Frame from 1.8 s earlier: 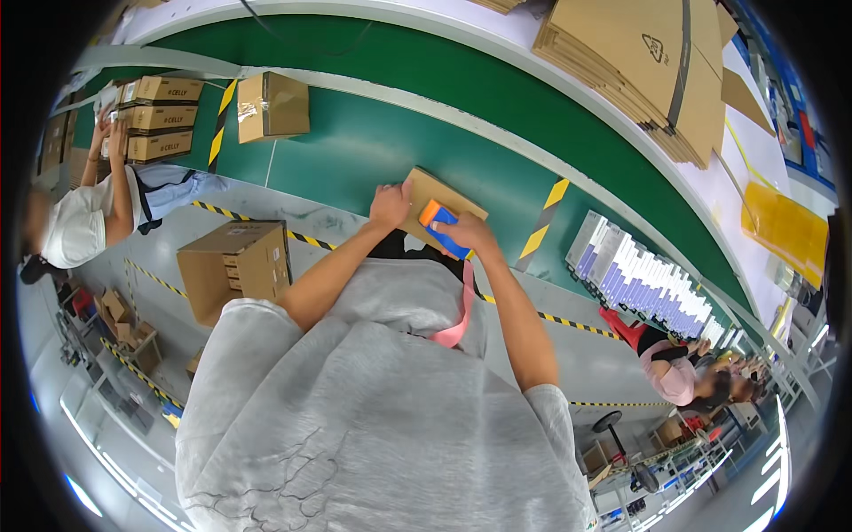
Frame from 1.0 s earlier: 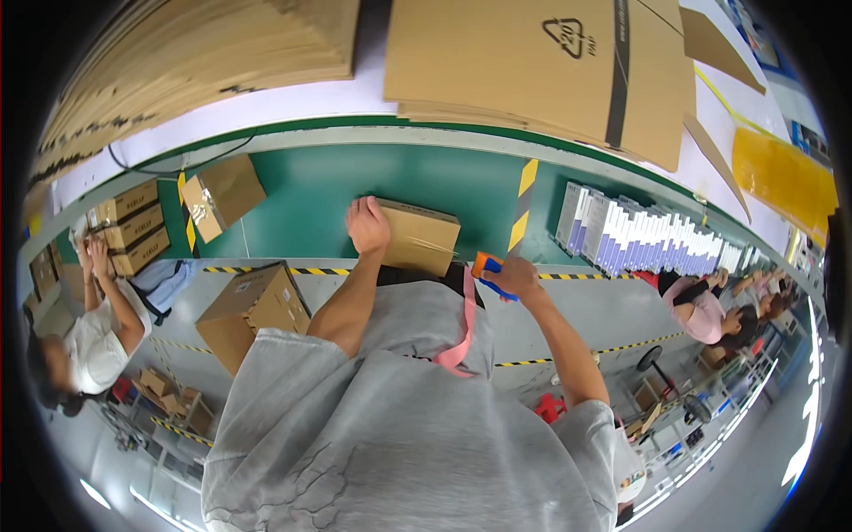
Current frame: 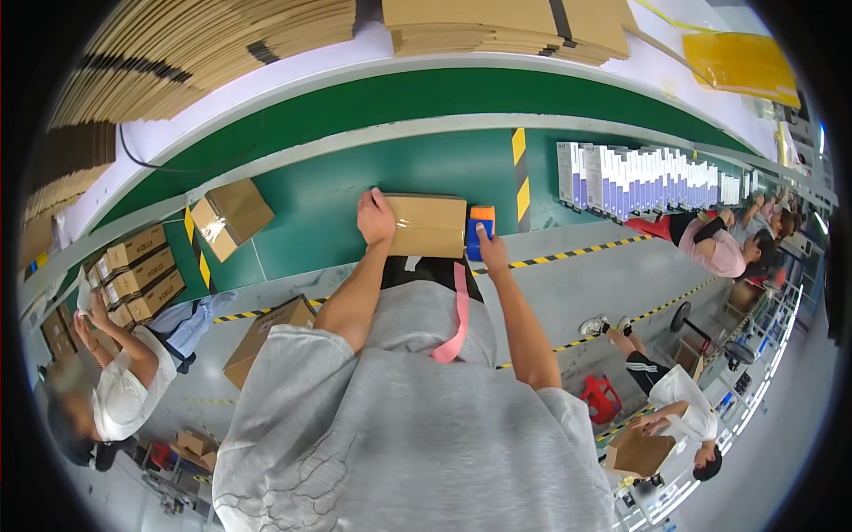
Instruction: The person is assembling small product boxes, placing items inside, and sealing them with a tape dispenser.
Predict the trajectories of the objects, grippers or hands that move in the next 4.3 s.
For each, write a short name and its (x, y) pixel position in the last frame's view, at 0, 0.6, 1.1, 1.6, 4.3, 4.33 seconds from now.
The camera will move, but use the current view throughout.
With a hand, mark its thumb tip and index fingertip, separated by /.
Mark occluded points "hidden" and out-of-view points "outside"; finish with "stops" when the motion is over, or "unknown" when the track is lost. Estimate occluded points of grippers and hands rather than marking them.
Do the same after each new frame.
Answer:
orange and blue tape dispenser: (479, 230) (438, 210) (395, 230) (480, 245) (748, 361) (747, 347)
small brown cardboard box: (426, 226) (381, 224) (295, 255) (254, 252) stops
left hand: (375, 193)/(374, 197) (317, 202)/(330, 212) (335, 236)/(283, 238) (370, 225)/(377, 210) (490, 253)/(485, 237) (487, 253)/(481, 237)
right hand: (477, 223)/(478, 239) (433, 207)/(439, 215) (392, 230)/(392, 236) (480, 243)/(467, 247) (727, 360)/(735, 337) (718, 336)/(724, 314)

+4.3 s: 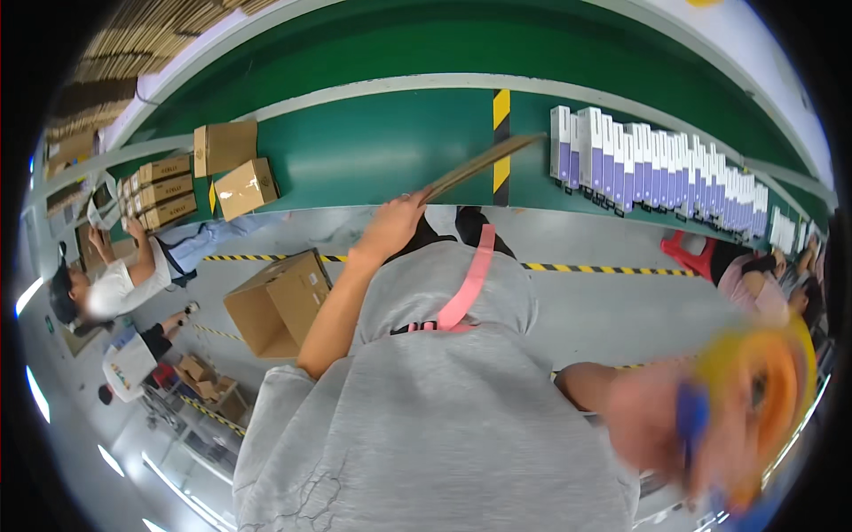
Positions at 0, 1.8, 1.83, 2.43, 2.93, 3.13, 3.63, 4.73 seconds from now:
orange and blue tape dispenser: (748, 412) (512, 181) (511, 182) (517, 176) (453, 130) (453, 132) (463, 209) (449, 204)
small brown cardboard box: (477, 168) (450, 163) (449, 165) (452, 163) (450, 192) (456, 194) (453, 189) (439, 194)
left hand: (423, 211)/(424, 194) (451, 189)/(403, 167) (457, 196)/(409, 171) (436, 177)/(392, 150) (441, 192)/(420, 153) (439, 180)/(421, 156) (424, 174)/(412, 164) (399, 173)/(400, 172)
right hand: (695, 372)/(716, 332) (501, 188)/(509, 179) (498, 187)/(507, 178) (516, 168)/(521, 170) (443, 148)/(464, 129) (448, 151)/(470, 134) (468, 216)/(474, 208) (449, 206)/(470, 204)

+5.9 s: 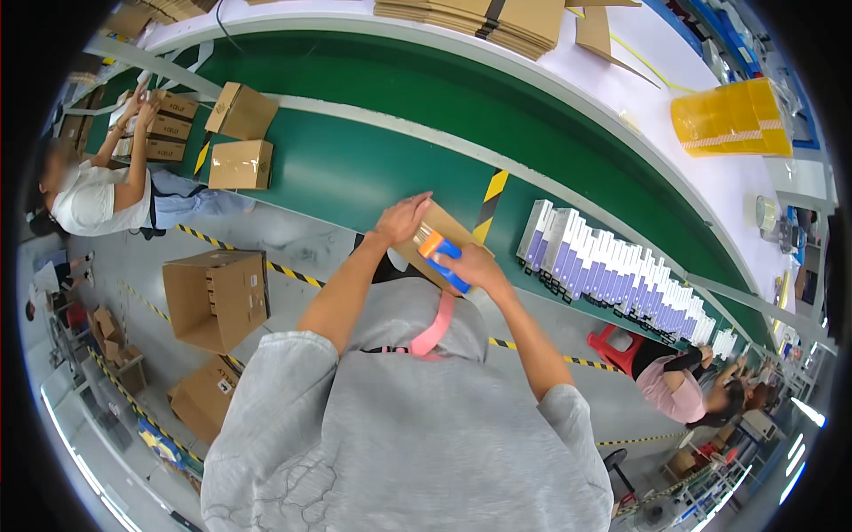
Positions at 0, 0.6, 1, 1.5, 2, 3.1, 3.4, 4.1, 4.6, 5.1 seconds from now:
orange and blue tape dispenser: (442, 257) (498, 298) (485, 282) (477, 232) stops
small brown cardboard box: (439, 243) (446, 248) (432, 251) (363, 210) (376, 202) (398, 206) (397, 207) (404, 211) (371, 194) (381, 202)
bunch of white and purple product boxes: hidden hidden hidden hidden (584, 249) (576, 244) (572, 240) (571, 233) (377, 193) (378, 197)
left hand: (425, 203)/(425, 194) (423, 201)/(425, 194) (400, 205)/(416, 221) (365, 220)/(364, 208) (397, 235)/(398, 222) (442, 245)/(437, 231) (443, 246)/(435, 234) (375, 189)/(376, 174) (356, 188)/(364, 182) (352, 186)/(353, 189)
right hand: (436, 257)/(460, 264) (488, 298)/(510, 305) (460, 283)/(474, 292) (548, 273)/(568, 280) (573, 263)/(595, 278) (557, 236)/(590, 236) (554, 234)/(591, 233) (548, 234)/(598, 222) (371, 232)/(400, 177) (369, 226)/(375, 201)

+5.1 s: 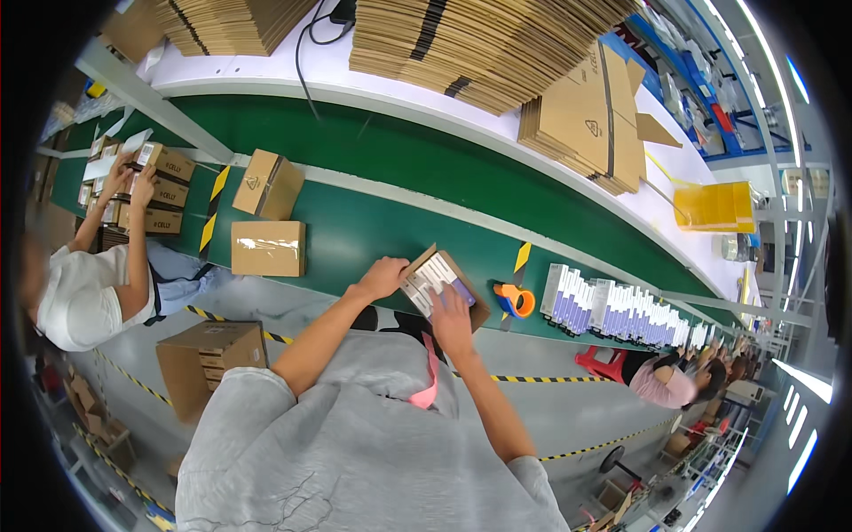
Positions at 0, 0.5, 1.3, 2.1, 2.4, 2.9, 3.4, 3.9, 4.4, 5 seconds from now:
orange and blue tape dispenser: (514, 301) (514, 301) (514, 301) (514, 301) (514, 301) (514, 301) (513, 286) (448, 305) (452, 308) (443, 300)
bunch of white and purple product boxes: (438, 282) (435, 281) (437, 286) (439, 300) (442, 292) hidden hidden hidden hidden hidden
left hand: (407, 271)/(404, 273) (386, 269)/(388, 271) (389, 271)/(390, 273) (410, 317)/(418, 284) (420, 298)/(406, 267) (419, 289)/(402, 267) (426, 290)/(419, 259) (414, 284)/(412, 270) (431, 296)/(431, 289) (414, 287)/(398, 278)
right hand: (431, 309)/(437, 286) (414, 306)/(406, 295) (416, 302)/(409, 277) (467, 311)/(459, 315) (460, 302)/(467, 291) (469, 319)/(479, 298) (504, 289)/(511, 287) (446, 313)/(447, 314) (448, 317)/(446, 311) (440, 304)/(448, 311)

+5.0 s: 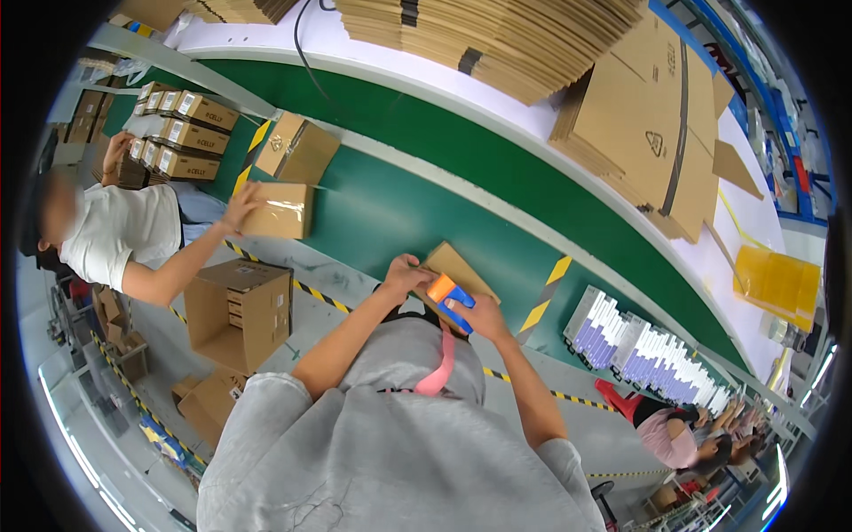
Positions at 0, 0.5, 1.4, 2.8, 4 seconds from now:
orange and blue tape dispenser: (451, 301) (470, 307) (463, 304) (464, 304) (494, 330)
small brown cardboard box: (461, 277) (461, 277) (461, 277) (468, 279) (469, 294)
left hand: (432, 275)/(419, 262) (411, 241)/(392, 227) (418, 248)/(397, 231) (447, 250)/(443, 246) (446, 248)/(443, 241)
right hand: (449, 302)/(459, 310) (469, 306)/(478, 318) (459, 303)/(478, 311) (457, 305)/(476, 318) (472, 329)/(483, 344)

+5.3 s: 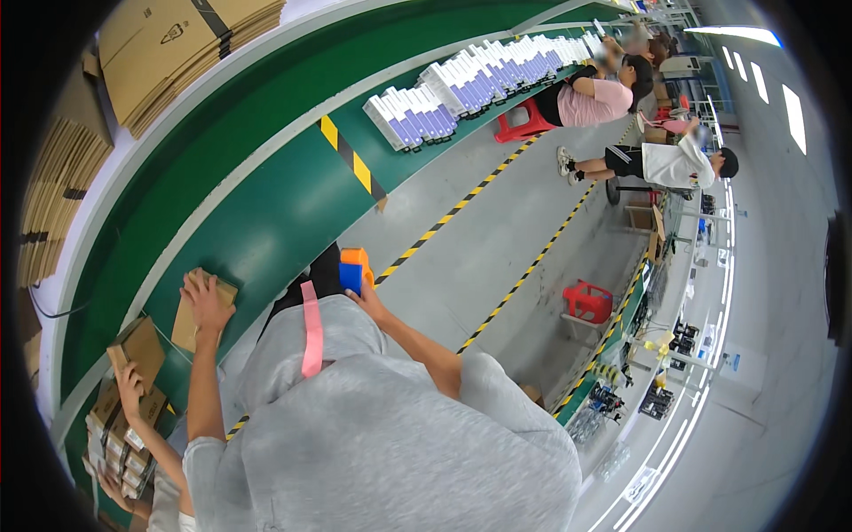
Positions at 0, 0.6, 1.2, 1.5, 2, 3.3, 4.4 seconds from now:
orange and blue tape dispenser: (354, 271) (361, 281) (348, 267) (352, 280) (364, 260) (329, 163) (342, 155)
small brown cardboard box: (202, 313) (189, 324) stops
flattened brown cardboard box: hidden hidden (177, 22) (177, 22) (185, 17) (309, 221) (314, 200)
left hand: (230, 311)/(213, 278) (212, 296)/(187, 280) (203, 46)/(193, 12) (214, 50)/outside unknown
right hand: (347, 290)/(353, 273) (357, 299)/(362, 282) (347, 286)/(351, 270) (353, 298)/(354, 285) (358, 276)/(364, 265) (310, 177)/(315, 180) (332, 178)/(340, 174)

